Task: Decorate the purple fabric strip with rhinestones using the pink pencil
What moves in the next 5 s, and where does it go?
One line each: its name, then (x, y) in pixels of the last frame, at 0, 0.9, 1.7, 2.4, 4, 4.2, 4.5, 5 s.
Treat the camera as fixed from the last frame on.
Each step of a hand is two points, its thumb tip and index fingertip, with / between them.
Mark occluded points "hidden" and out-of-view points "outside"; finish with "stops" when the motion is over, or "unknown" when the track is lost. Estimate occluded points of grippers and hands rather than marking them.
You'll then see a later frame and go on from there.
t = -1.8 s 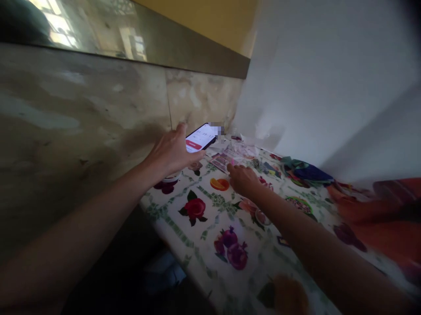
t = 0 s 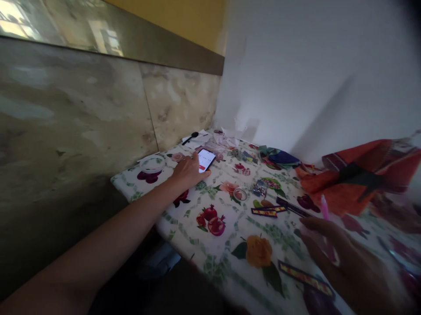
pink pencil: (328, 225) (361, 248) (401, 263) (399, 251) outside outside outside outside
left hand: (208, 169)/(199, 158) (190, 190)/(197, 186) (229, 184)/(228, 183) (315, 215)/(303, 214) (304, 215)/(298, 219) (315, 231)/(312, 235) (323, 260)/(326, 261) (322, 255)/(315, 252)
right hand: (308, 243)/(305, 224) (334, 261)/(331, 242) (365, 265)/(359, 248) (374, 254)/(365, 242) (394, 266)/(382, 251) (404, 267)/(396, 253) (412, 264)/(408, 251) (393, 259)/(387, 246)

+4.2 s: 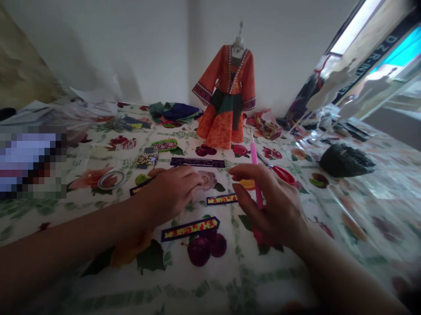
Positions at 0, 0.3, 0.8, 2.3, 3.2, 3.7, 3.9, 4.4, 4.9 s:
pink pencil: (257, 173) (262, 165) (253, 169) (245, 178) (248, 177) (259, 184) (238, 177) (201, 168) (199, 169)
left hand: (196, 185)/(201, 188) (207, 209)/(215, 205) (202, 207)/(201, 205) (212, 223)/(202, 222) (213, 234)/(201, 217) (219, 241)/(202, 222) (218, 242)/(201, 223) (220, 239)/(205, 223) (218, 245)/(202, 223)
right hand: (238, 186)/(230, 177) (244, 179)/(236, 170) (238, 181)/(230, 172) (236, 185)/(231, 183) (239, 185)/(233, 177) (245, 184)/(232, 167) (220, 177)/(208, 171) (190, 166)/(193, 173) (191, 168)/(194, 178)

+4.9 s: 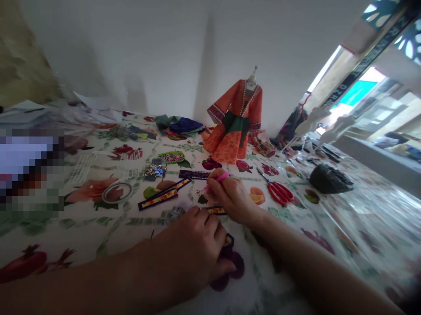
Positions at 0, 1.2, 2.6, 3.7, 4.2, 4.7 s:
left hand: (235, 265)/(217, 240) (232, 253)/(215, 242) (237, 254)/(215, 244) (235, 255)/(216, 242) (233, 251)/(216, 240) (237, 256)/(217, 242)

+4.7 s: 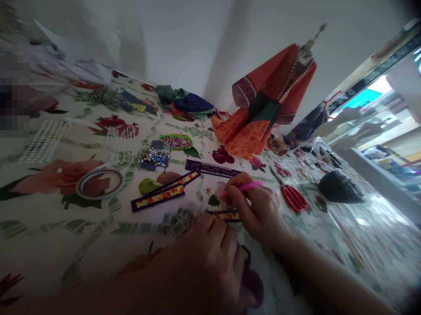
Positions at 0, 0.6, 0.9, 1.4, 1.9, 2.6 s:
pink pencil: (240, 188) (239, 190) (242, 189) (246, 179) (259, 168) (270, 201)
left hand: (259, 279)/(230, 255) (254, 275)/(229, 254) (257, 280)/(229, 254) (253, 271)/(229, 254) (256, 275)/(230, 253) (257, 273)/(237, 241)
right hand: (229, 188)/(226, 198) (227, 189)/(224, 196) (228, 190)/(224, 195) (239, 174)/(233, 185) (258, 156)/(247, 171) (256, 199)/(249, 206)

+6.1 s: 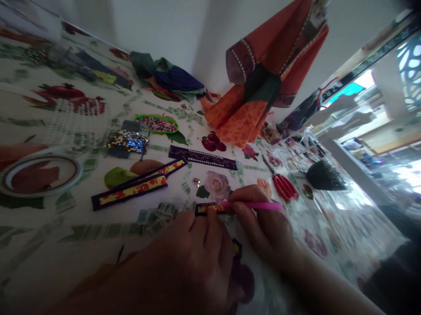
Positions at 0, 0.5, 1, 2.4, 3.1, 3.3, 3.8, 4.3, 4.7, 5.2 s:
pink pencil: (250, 205) (260, 206) (260, 194) (227, 174) (232, 172) (233, 174) (242, 158) (239, 160) (232, 174) (229, 177)
right hand: (239, 204)/(230, 206) (245, 203)/(236, 204) (242, 194)/(235, 195) (210, 177)/(208, 183) (215, 174)/(212, 182) (215, 175)/(212, 181) (240, 147)/(233, 161) (236, 147)/(234, 163) (215, 177)/(212, 185) (212, 180)/(208, 185)

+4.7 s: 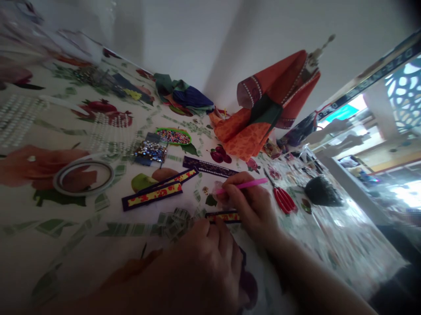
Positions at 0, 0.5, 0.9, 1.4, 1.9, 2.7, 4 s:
pink pencil: (241, 186) (238, 188) (237, 187) (235, 189) (238, 189) (254, 178) (260, 186)
left hand: (248, 273)/(224, 252) (248, 269)/(227, 247) (250, 274)/(228, 247) (253, 273)/(227, 250) (246, 267)/(228, 249) (246, 268)/(227, 245) (245, 267)/(228, 241)
right hand: (225, 187)/(222, 194) (222, 190)/(219, 194) (222, 189)/(219, 194) (220, 190)/(216, 196) (221, 190)/(219, 195) (248, 171)/(240, 182) (257, 180)/(249, 191)

